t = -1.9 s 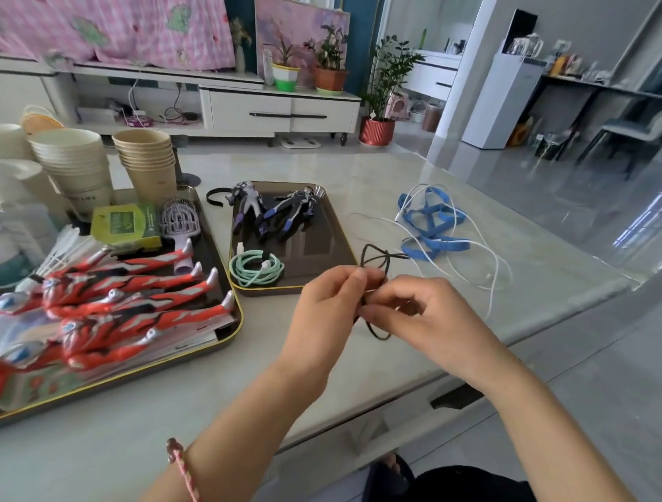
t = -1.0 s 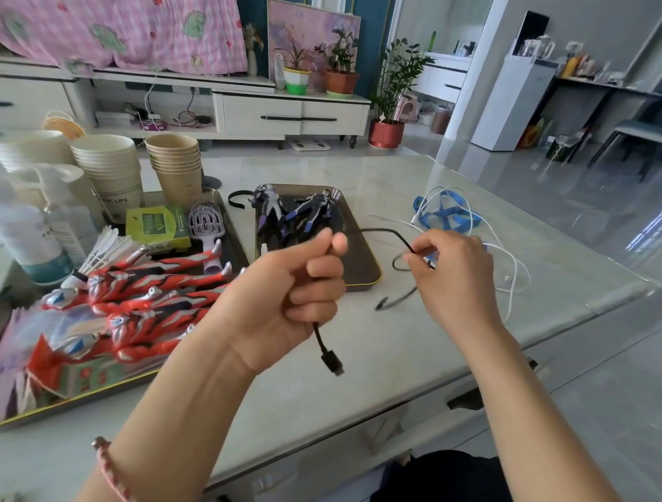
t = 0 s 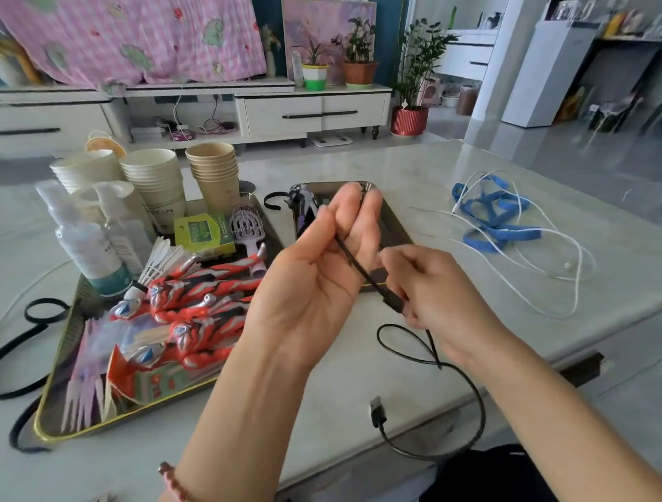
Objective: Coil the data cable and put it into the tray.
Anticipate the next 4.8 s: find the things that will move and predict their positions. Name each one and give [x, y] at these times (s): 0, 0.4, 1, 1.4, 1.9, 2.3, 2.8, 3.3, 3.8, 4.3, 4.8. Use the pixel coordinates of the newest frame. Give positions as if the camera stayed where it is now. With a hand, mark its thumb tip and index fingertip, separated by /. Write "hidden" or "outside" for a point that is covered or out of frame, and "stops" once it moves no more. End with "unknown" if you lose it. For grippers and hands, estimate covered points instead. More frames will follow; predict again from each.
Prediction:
black data cable: [424, 352] [366, 333] [426, 322] [360, 288] [368, 323] [394, 309] [388, 288] [365, 287] [354, 301] [372, 333] [346, 287]
left hand: [341, 202]/[365, 188] [354, 269]/[371, 287] [391, 247]/[372, 280] [324, 236]/[306, 228] [377, 244]/[404, 282] [381, 248]/[387, 293] [391, 245]/[400, 312] [350, 220]/[358, 227] [365, 237]/[390, 261] [397, 251]/[399, 363] [358, 222]/[373, 223]
right hand: [380, 248]/[368, 271] [339, 315]/[331, 326] [387, 259]/[383, 271] [345, 318]/[343, 317] [356, 325]/[364, 342] [406, 313]/[404, 320] [409, 271]/[408, 286] [375, 269]/[382, 309] [351, 317]/[358, 327] [396, 292]/[403, 287] [373, 301]/[369, 317]

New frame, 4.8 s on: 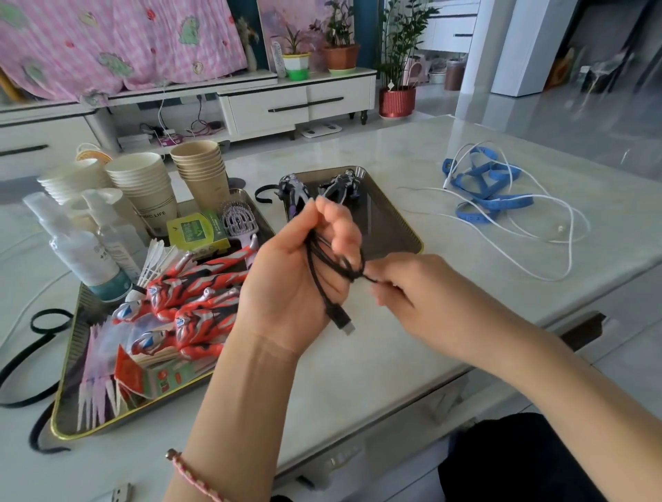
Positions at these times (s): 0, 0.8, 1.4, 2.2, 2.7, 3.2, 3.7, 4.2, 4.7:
black data cable: [336, 267] [353, 278] [336, 258] [348, 268] [328, 276] [323, 265] [324, 263] [339, 291] [332, 277]
left hand: [341, 201]/[354, 200] [346, 210]/[381, 248] [295, 226]/[276, 272] [340, 223]/[307, 255] [334, 228]/[314, 255] [309, 213]/[307, 259] [298, 223]/[304, 238] [342, 219]/[323, 264] [310, 214]/[306, 249]
right hand: [366, 279]/[364, 295] [339, 282]/[357, 252] [339, 242]/[325, 211] [375, 272]/[365, 253] [348, 277]/[325, 253] [321, 254]/[304, 237] [333, 241]/[324, 250] [334, 262]/[324, 259] [360, 254]/[344, 263]

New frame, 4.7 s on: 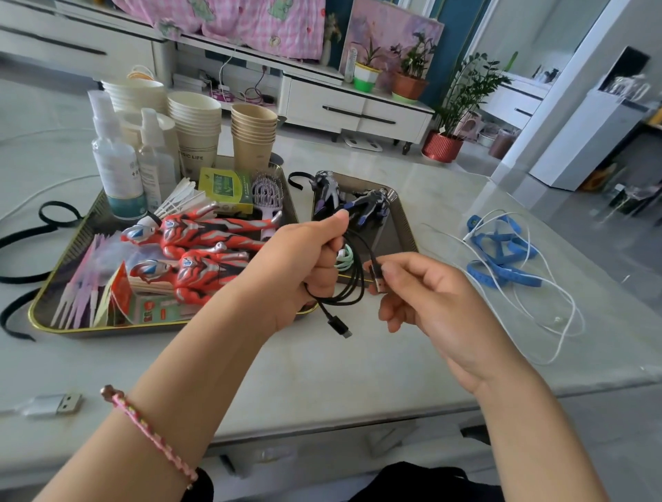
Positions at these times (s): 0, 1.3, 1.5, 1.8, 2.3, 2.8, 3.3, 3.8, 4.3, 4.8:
black data cable: [346, 277] [362, 288] [375, 275] [333, 230] [363, 256] [375, 263] [374, 248] [372, 266] [364, 273] [368, 288]
left hand: [349, 213]/[335, 242] [368, 240]/[363, 262] [363, 212]/[369, 246] [293, 183]/[314, 211] [352, 207]/[358, 247] [355, 215]/[356, 243] [350, 208]/[341, 231] [358, 220]/[347, 244] [356, 227]/[353, 253] [372, 247]/[362, 264]
right hand: [380, 267]/[363, 270] [375, 278]/[361, 279] [376, 262]/[367, 275] [368, 280]/[364, 273] [364, 266]/[375, 258] [397, 261]/[387, 254] [386, 269]/[392, 249] [413, 236]/[393, 250] [374, 269]/[392, 251] [370, 281]/[371, 276]

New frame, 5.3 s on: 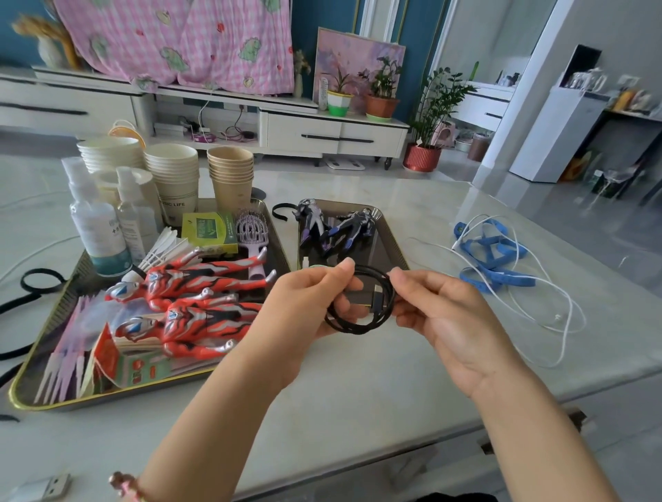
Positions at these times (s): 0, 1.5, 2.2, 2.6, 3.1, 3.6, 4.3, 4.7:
black data cable: [359, 298] outside outside outside outside [92, 318] [284, 334] [289, 361]
short black velcro tie: [42, 281] [42, 281] hidden hidden outside [66, 261] [319, 303] [289, 294]
left hand: [351, 258]/[362, 283] outside outside outside outside [64, 262]/[77, 304] [285, 285]/[288, 340] [275, 281]/[324, 373]
right hand: [387, 274]/[382, 283] [19, 278]/[12, 276] [48, 276]/[57, 279] [52, 264]/[45, 267] [24, 233]/outside [64, 230]/[95, 279] [282, 301]/[285, 290] [316, 312]/[309, 291]

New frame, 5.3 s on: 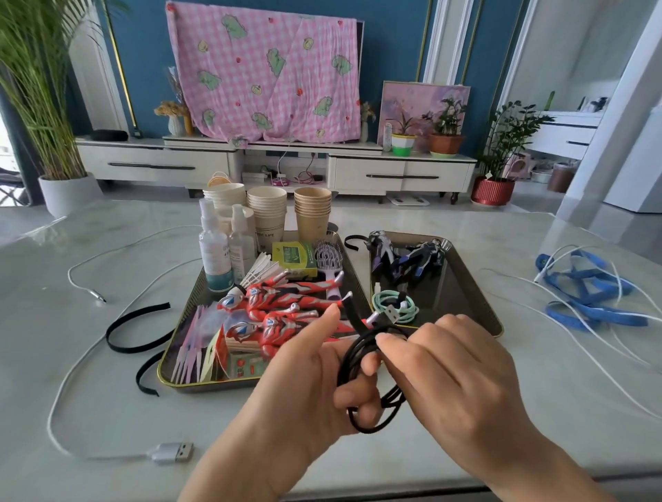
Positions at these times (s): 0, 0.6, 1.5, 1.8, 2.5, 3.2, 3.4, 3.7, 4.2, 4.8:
black data cable: [370, 381] [344, 378] [347, 388] [351, 390] [347, 347] [339, 347] [312, 338] [294, 342] [347, 341] [347, 342]
short black velcro tie: [357, 316] [355, 333] [390, 346] [394, 332] [421, 343] [405, 374] [400, 385] [370, 374] [377, 373] [385, 372]
left hand: [350, 308]/[374, 382] [351, 323]/[335, 359] [349, 334]/[341, 351] [354, 328]/[356, 341] [320, 311]/[307, 349] [298, 313]/[327, 362] [280, 316]/[307, 346] [262, 324]/[286, 357] [323, 314]/[337, 341] [319, 305]/[316, 348]
right hand: [391, 330]/[386, 324] [369, 335]/[367, 337] [372, 349]/[378, 351] [371, 335]/[373, 333] [420, 318]/[385, 305] [367, 327]/[348, 339] [362, 315]/[348, 322] [301, 367]/[291, 375] [333, 344]/[350, 361] [381, 345]/[356, 350]

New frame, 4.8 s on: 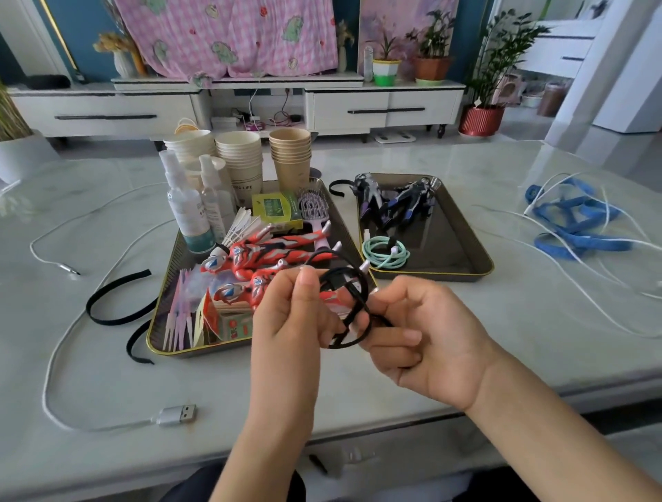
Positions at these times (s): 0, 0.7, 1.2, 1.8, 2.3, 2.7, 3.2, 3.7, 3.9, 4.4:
black data cable: [339, 297] [348, 328] [330, 325] [246, 317] [291, 299] [338, 308] [307, 307] [337, 323] [360, 334] [331, 315]
short black velcro tie: [381, 323] [401, 351] [369, 357] [365, 349] [369, 350] [371, 351] [374, 324] [413, 303] [406, 315] [398, 318]
left hand: [307, 262]/[308, 307] [318, 275]/[319, 330] [299, 261]/[321, 314] [203, 301]/[232, 333] [249, 273]/[280, 295] [297, 274]/[335, 288] [271, 277]/[255, 321] [300, 278]/[322, 289] [332, 293]/[318, 316] [295, 281]/[303, 310]
right hand: [375, 296]/[350, 304] [369, 313]/[343, 339] [335, 333]/[315, 355] [336, 326]/[293, 336] [308, 320]/[336, 348] [341, 330]/[357, 343] [350, 281]/[349, 296] [374, 278]/[364, 291] [365, 286]/[360, 304] [365, 275]/[367, 317]

